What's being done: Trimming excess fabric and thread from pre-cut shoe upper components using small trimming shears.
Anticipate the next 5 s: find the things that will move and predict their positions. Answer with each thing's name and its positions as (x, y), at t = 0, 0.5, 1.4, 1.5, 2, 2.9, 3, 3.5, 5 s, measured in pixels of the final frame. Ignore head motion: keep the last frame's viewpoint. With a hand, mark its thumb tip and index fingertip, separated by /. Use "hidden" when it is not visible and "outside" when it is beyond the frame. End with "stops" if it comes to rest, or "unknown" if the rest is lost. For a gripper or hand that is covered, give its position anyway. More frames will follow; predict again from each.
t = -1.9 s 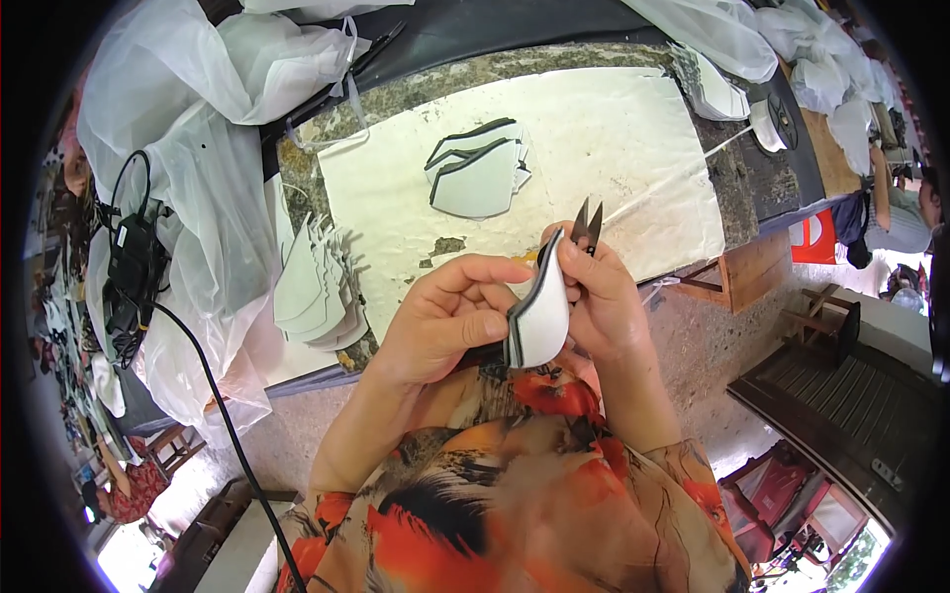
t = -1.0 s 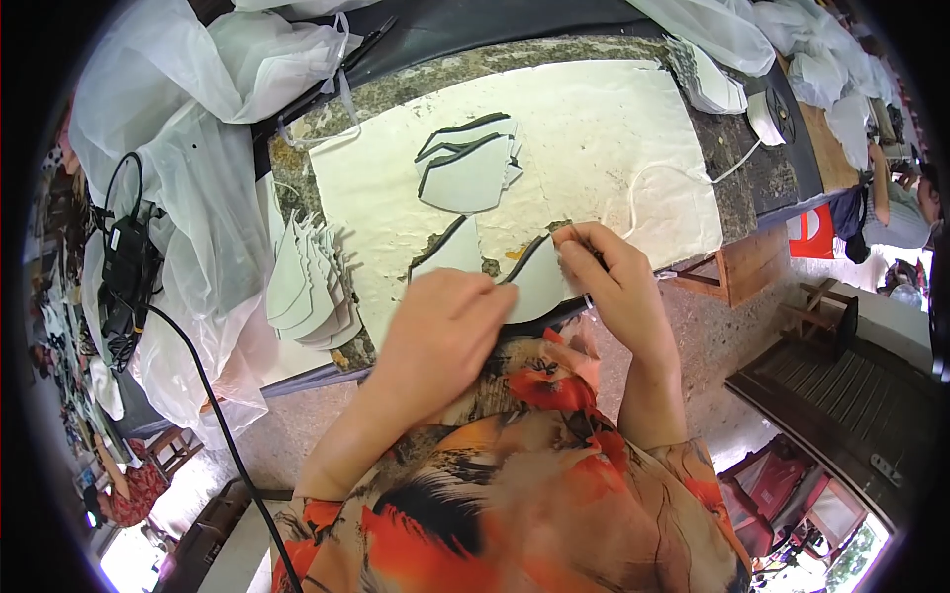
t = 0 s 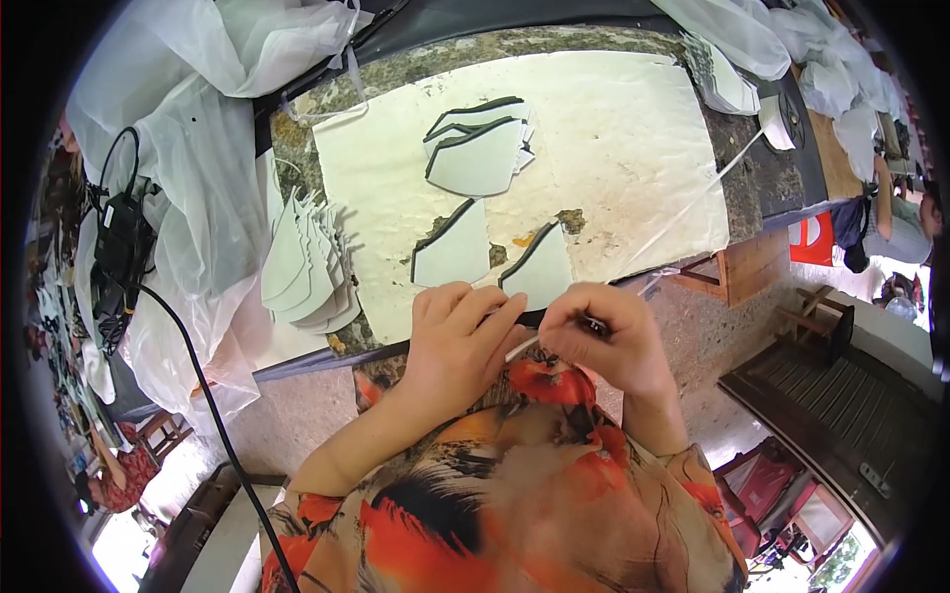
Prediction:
small black trimming shears: (592, 325) (566, 265) (558, 249) (558, 248) (548, 251) (555, 248) (555, 247) (563, 236) (571, 216)
grey shoe upper piece with black edge: (540, 270) (534, 278) (535, 281) (535, 282) (537, 284) (542, 281) (543, 281) (547, 276) (561, 265)
thin white tape strip: (671, 224) (672, 202) (674, 201) (674, 200) (675, 199) (676, 202) (677, 202) (683, 197) (704, 178)
left hand: (512, 332)/(522, 304) (509, 317)/(521, 295) (509, 316)/(520, 297) (509, 316)/(520, 296) (514, 305)/(527, 280) (515, 301)/(528, 270) (514, 302)/(529, 269) (512, 304)/(529, 270) (519, 313)/(532, 286)
right hand: (545, 331)/(548, 320) (542, 267)/(550, 270) (543, 258)/(549, 256) (542, 257)/(550, 255) (538, 260)/(547, 252) (550, 259)/(556, 245) (552, 259)/(557, 244) (556, 247)/(565, 233) (561, 226)/(577, 214)

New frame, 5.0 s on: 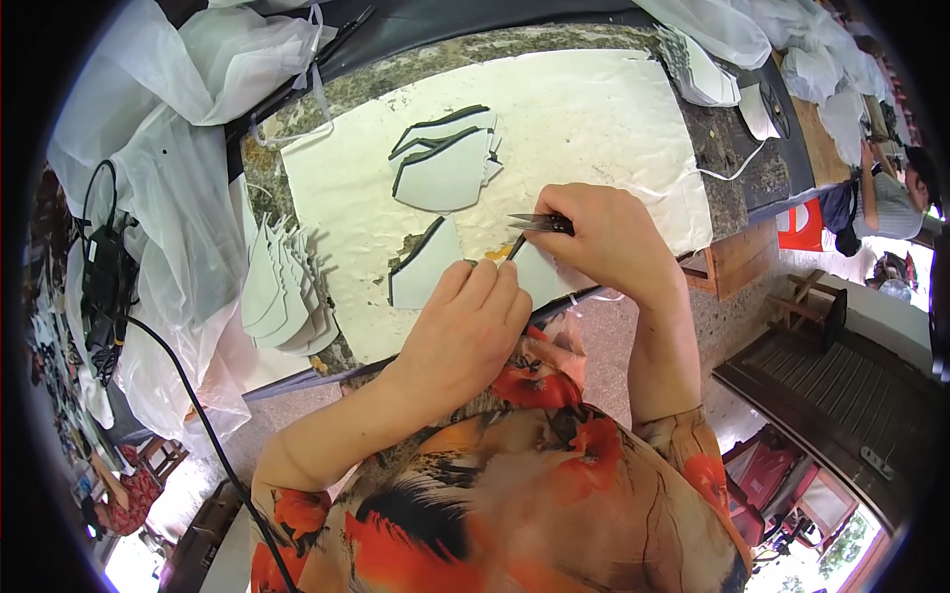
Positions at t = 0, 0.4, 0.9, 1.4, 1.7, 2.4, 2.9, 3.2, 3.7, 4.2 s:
small black trimming shears: (546, 222) (546, 219) (560, 210) (590, 262) (589, 253) (577, 245) (563, 257) (534, 267) (492, 282) (473, 287)
grey shoe upper piece with black edge: (536, 276) (535, 274) (534, 270) (541, 282) (526, 299) (508, 315) (456, 336) (431, 348) (436, 354) (445, 354)
thin white tape strip: (683, 176) (684, 176) (690, 176) (676, 190) (674, 194) (652, 194) (650, 208) (599, 199) (602, 202) (606, 202)
left hand: (498, 325)/(509, 296) (498, 328)/(509, 299) (511, 320)/(516, 291) (512, 319)/(515, 285) (510, 331)/(496, 301) (465, 314)/(465, 335) (479, 302)/(465, 298) (461, 317)/(463, 300) (462, 326)/(472, 302) (461, 321)/(467, 288)
right hand: (536, 233)/(553, 220) (533, 230)/(551, 219) (550, 218)/(572, 211) (561, 310)/(547, 262) (551, 293)/(555, 274) (531, 267)/(542, 276) (533, 275)/(520, 262) (529, 302)/(500, 286) (508, 290)/(492, 276) (482, 282)/(486, 288)

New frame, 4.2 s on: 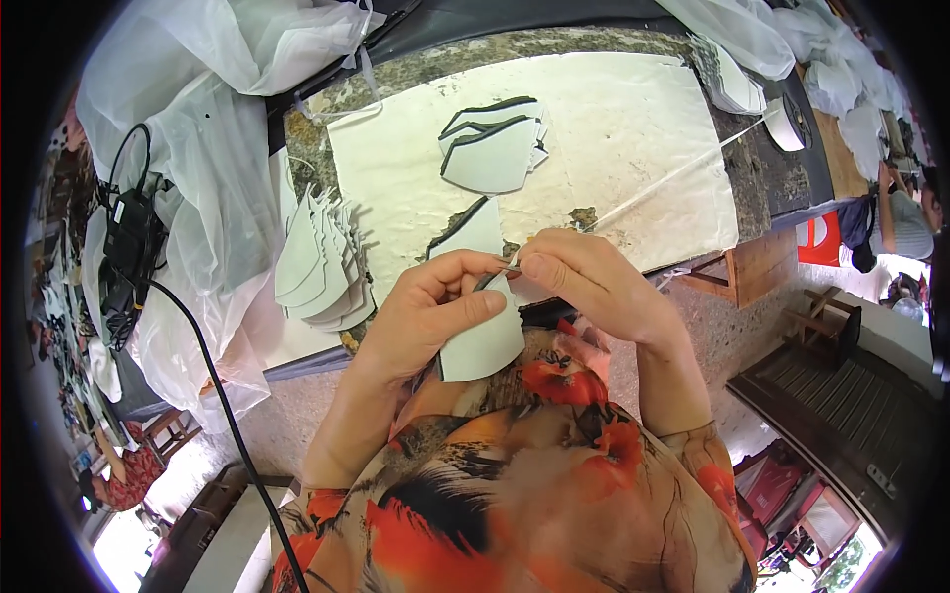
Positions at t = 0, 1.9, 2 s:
small black trimming shears: (515, 268) (538, 256) (536, 256)
left hand: (501, 302)/(507, 271) (484, 294)/(480, 283) (485, 293)/(482, 282)
right hand: (527, 262)/(526, 272) (511, 254)/(508, 277) (506, 258)/(505, 276)

